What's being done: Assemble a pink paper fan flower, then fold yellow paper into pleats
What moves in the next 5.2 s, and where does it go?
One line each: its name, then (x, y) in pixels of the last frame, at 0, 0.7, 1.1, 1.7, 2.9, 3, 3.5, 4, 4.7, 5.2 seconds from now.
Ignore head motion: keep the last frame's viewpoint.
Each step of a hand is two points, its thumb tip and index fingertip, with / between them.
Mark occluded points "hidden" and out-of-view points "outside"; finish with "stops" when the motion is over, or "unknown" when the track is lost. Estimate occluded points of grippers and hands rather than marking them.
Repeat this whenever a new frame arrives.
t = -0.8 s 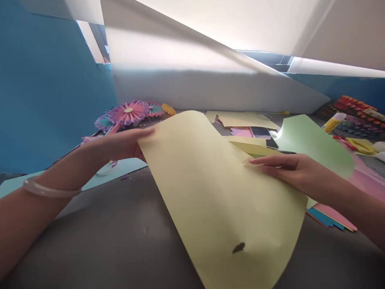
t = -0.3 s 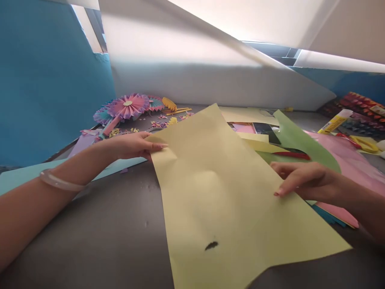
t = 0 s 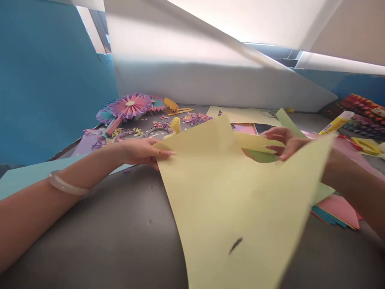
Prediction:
large yellow paper sheet with a small tear: (232, 201) (204, 207) (198, 211) (208, 203) (206, 202) (208, 201) (210, 203) (209, 203) (209, 203) (206, 204)
left hand: (176, 156)/(176, 159) (177, 126)/(190, 153) (197, 156)/(194, 161) (197, 152)/(192, 161) (199, 151)/(193, 162) (196, 149)/(192, 159) (191, 147)/(194, 153) stops
right hand: (281, 162)/(279, 164) (228, 151)/(222, 128) (213, 140)/(208, 135) (218, 155)/(221, 139) (218, 161)/(220, 139) (217, 160)/(220, 139) (216, 160)/(217, 140) (217, 166)/(213, 152) (216, 165)/(210, 154) (217, 159)/(212, 160)

